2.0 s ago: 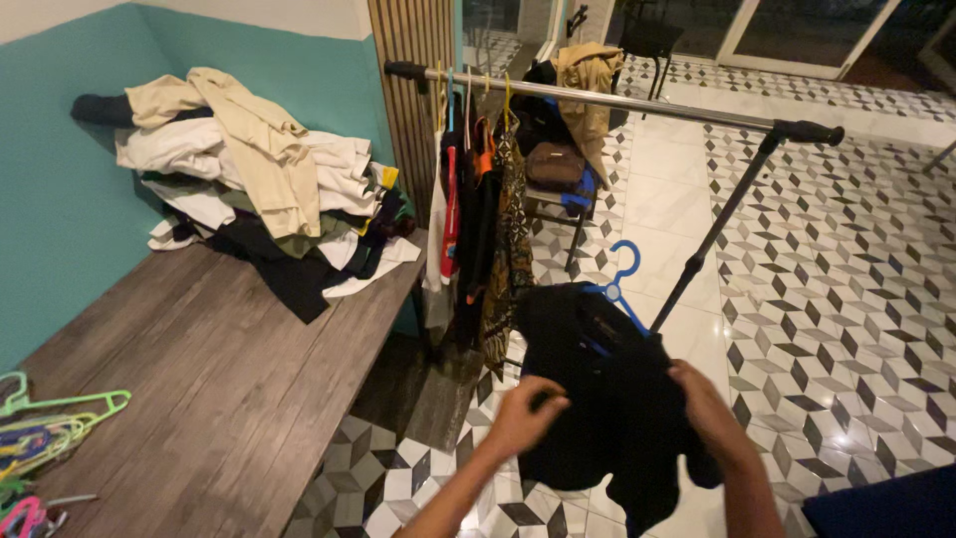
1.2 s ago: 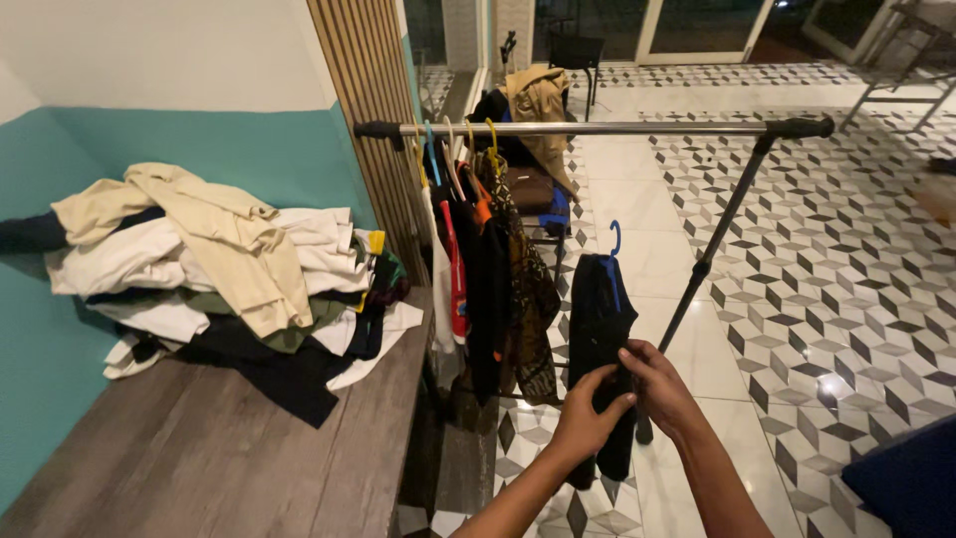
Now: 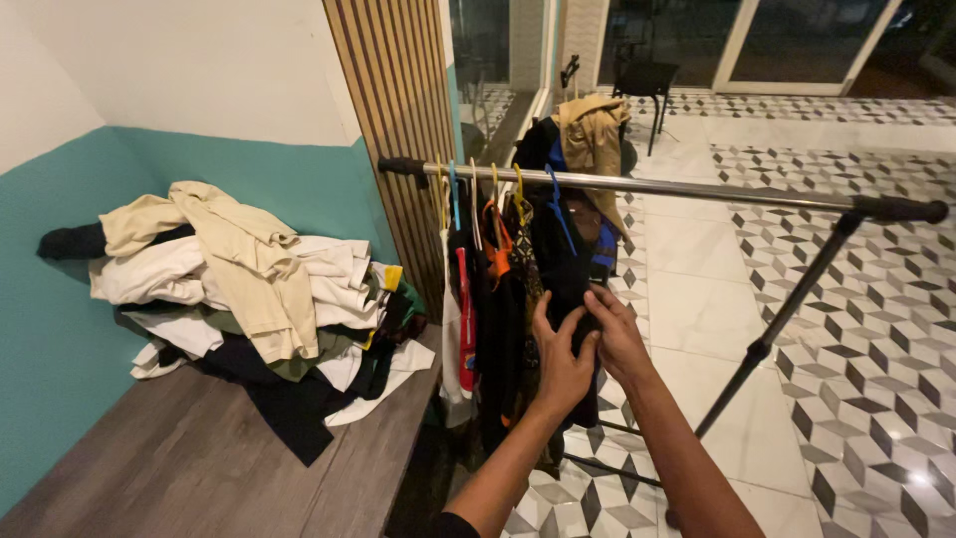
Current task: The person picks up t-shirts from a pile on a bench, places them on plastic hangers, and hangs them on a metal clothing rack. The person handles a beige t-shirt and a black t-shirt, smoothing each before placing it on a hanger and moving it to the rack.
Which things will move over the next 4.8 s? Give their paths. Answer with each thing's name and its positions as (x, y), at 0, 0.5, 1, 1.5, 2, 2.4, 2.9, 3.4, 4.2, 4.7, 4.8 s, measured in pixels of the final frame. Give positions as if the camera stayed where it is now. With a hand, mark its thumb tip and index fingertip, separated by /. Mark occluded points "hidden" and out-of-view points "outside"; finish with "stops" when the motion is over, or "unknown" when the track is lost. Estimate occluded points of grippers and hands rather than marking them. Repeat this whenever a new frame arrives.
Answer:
black t-shirt: (565, 284) (566, 252) (559, 251) (571, 274) (595, 278) (578, 281) (579, 278) (569, 280) (579, 256) (602, 253) (598, 256)
blue plastic hanger: (556, 203) (544, 192) (537, 199) (538, 203) stops
left hand: (596, 333)/(584, 305) (576, 311)/(566, 288) (565, 308)/(556, 288) (563, 326)/(551, 301) (561, 323)/(534, 308) (551, 319)/(541, 304) (537, 328)/(527, 319) (508, 334)/(502, 322) (484, 296)/(480, 293) stops
right hand: (590, 294)/(578, 284) (570, 279)/(563, 269) (558, 278)/(552, 273) (563, 306)/(573, 284) (595, 320)/(605, 292) (546, 410)/(548, 393) (560, 353)/(561, 335) (539, 377)/(534, 369) (595, 256)/(601, 238) (638, 227)/(632, 230) (635, 222)/(633, 226)

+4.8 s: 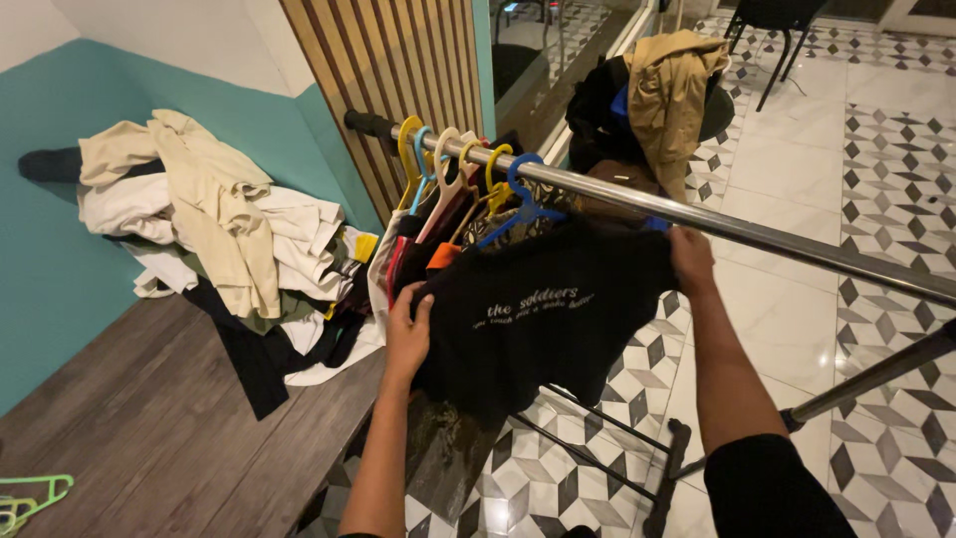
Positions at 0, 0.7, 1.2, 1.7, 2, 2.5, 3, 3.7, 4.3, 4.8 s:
black t-shirt: (535, 314) (510, 305) (492, 310) (473, 337) (465, 352) stops
left hand: (429, 297)/(427, 288) (452, 324)/(438, 310) (477, 409)/(471, 385) (472, 486)/(476, 475) (423, 502)/(431, 478) (370, 504)/(373, 467) outside/(300, 535) outside outside outside
right hand: (671, 226)/(669, 229) (596, 252)/(611, 228) (464, 370)/(502, 323) (482, 425)/(504, 383) (481, 457)/(494, 431) (406, 498)/(420, 464) outside/(367, 511) outside outside/(207, 531) outside/(192, 505)

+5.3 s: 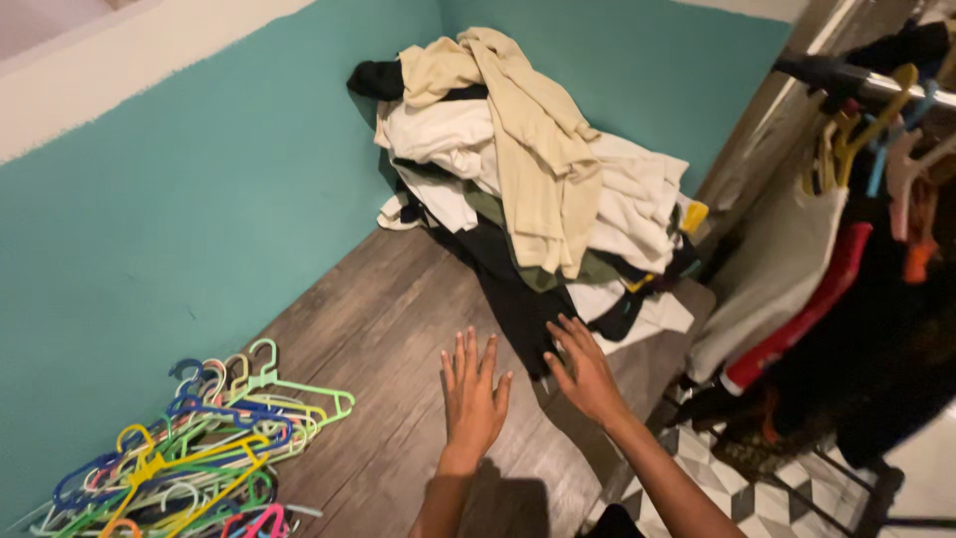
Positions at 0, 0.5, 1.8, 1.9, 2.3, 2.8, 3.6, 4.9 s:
beige t-shirt: (538, 146) (538, 146) (506, 356) (506, 366) (491, 437) (485, 537) outside outside
left hand: (509, 374)/(491, 335) (520, 277)/(503, 241) (493, 398)/(485, 384) (487, 424)/(482, 410) (458, 521)/(459, 503) outside outside outside
right hand: (548, 357)/(552, 323) (552, 191)/(550, 165) (509, 422)/(507, 413) (507, 446)/(508, 431) (487, 517)/(500, 466) outside outside/(454, 516) outside

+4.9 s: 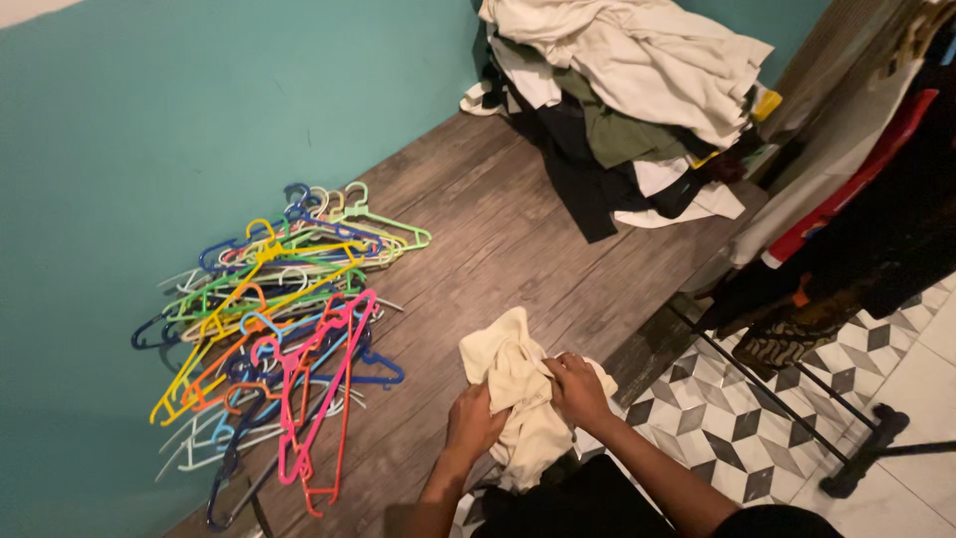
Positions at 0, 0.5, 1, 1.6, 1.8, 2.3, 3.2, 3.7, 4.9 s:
beige t-shirt: (523, 396) (520, 394) (516, 374) (518, 389) (513, 382) (518, 385) (498, 368) (507, 368) (492, 359)
left hand: (511, 403)/(503, 387) (426, 399)/(428, 384) (419, 374)/(407, 363) (393, 351)/(388, 356) (368, 333)/(372, 330) (403, 352)/(399, 344) (329, 350)/(327, 342) (373, 348)/(368, 343) (313, 340)/(314, 354)
right hand: (553, 381)/(545, 364) (580, 325)/(576, 312) (620, 286)/(627, 266) (632, 313)/(627, 304) (632, 297)/(625, 289) (607, 314)/(607, 311) (613, 252)/(614, 247) (594, 267)/(588, 256) (668, 221)/(666, 224)

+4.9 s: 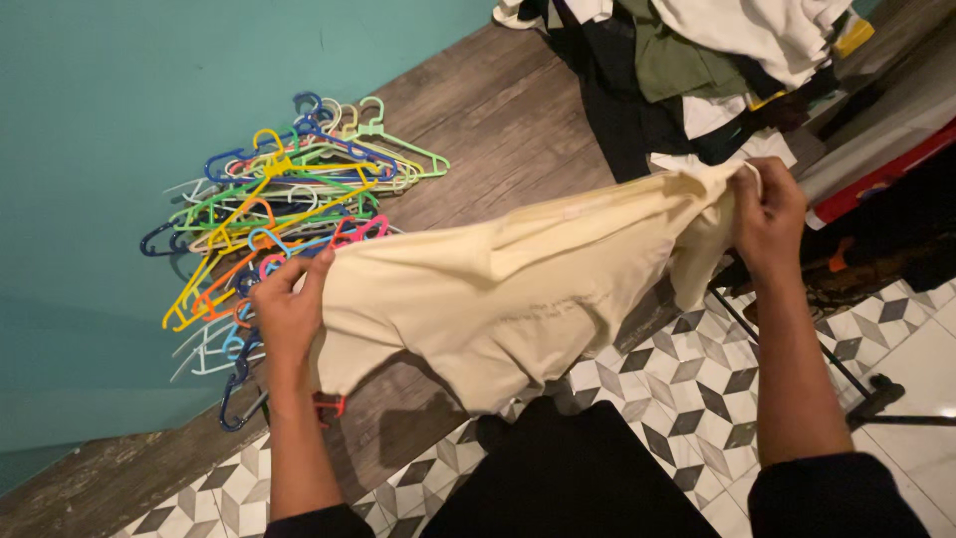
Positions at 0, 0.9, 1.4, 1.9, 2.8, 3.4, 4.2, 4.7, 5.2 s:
beige t-shirt: (515, 299) (524, 286) (541, 252) (551, 221) (551, 217) (551, 214) (549, 241) (550, 256) (550, 260)
left hand: (326, 255)/(325, 270) (368, 226)/(359, 227) (408, 161)/(402, 161) (426, 133)/(417, 130) (512, 169)/(497, 141) (520, 249)/(502, 221) (491, 326)/(486, 330) (471, 328)/(465, 338) (465, 326)/(463, 330)
right hand: (740, 169)/(735, 172) (692, 201)/(703, 190) (676, 149)/(681, 148) (654, 124)/(660, 112) (571, 160)/(580, 130) (549, 231)/(554, 196) (666, 275)/(674, 278) (687, 277)/(691, 279) (690, 283)/(693, 283)

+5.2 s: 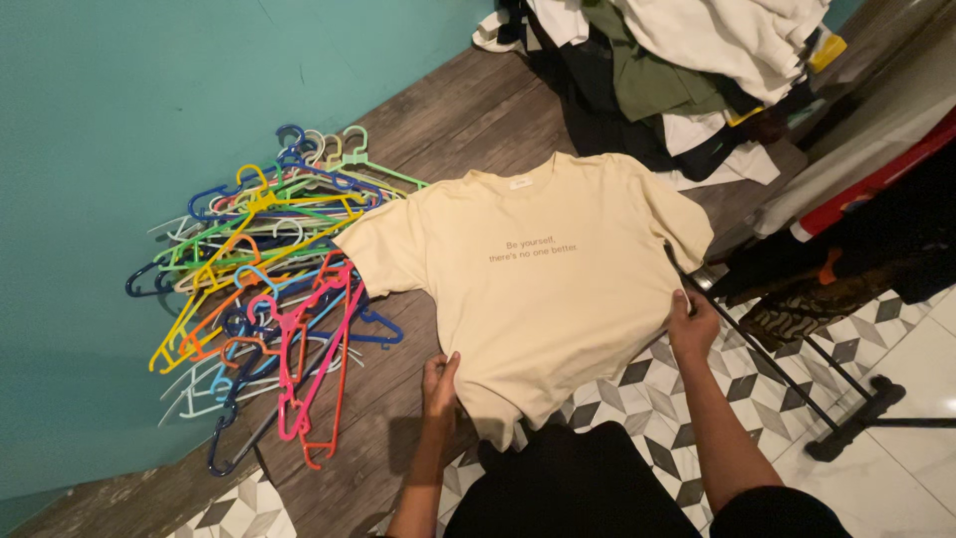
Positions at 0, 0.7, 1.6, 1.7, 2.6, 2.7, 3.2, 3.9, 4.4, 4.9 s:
left hand: (455, 355)/(454, 359) (438, 385)/(420, 377) (504, 380)/(469, 340) (503, 381)/(468, 340) (514, 347)/(481, 312) (514, 347)/(481, 312) (513, 344)/(481, 307) (480, 396)/(460, 359) (466, 410)/(446, 371) (386, 403)/(361, 375)
right hand: (678, 293)/(682, 292) (682, 293)/(691, 292) (560, 341)/(575, 304) (550, 336)/(573, 301) (523, 323)/(524, 282) (524, 323)/(525, 281) (523, 319)/(523, 278) (478, 369)/(477, 332) (483, 359)/(481, 324) (420, 375)/(415, 343)

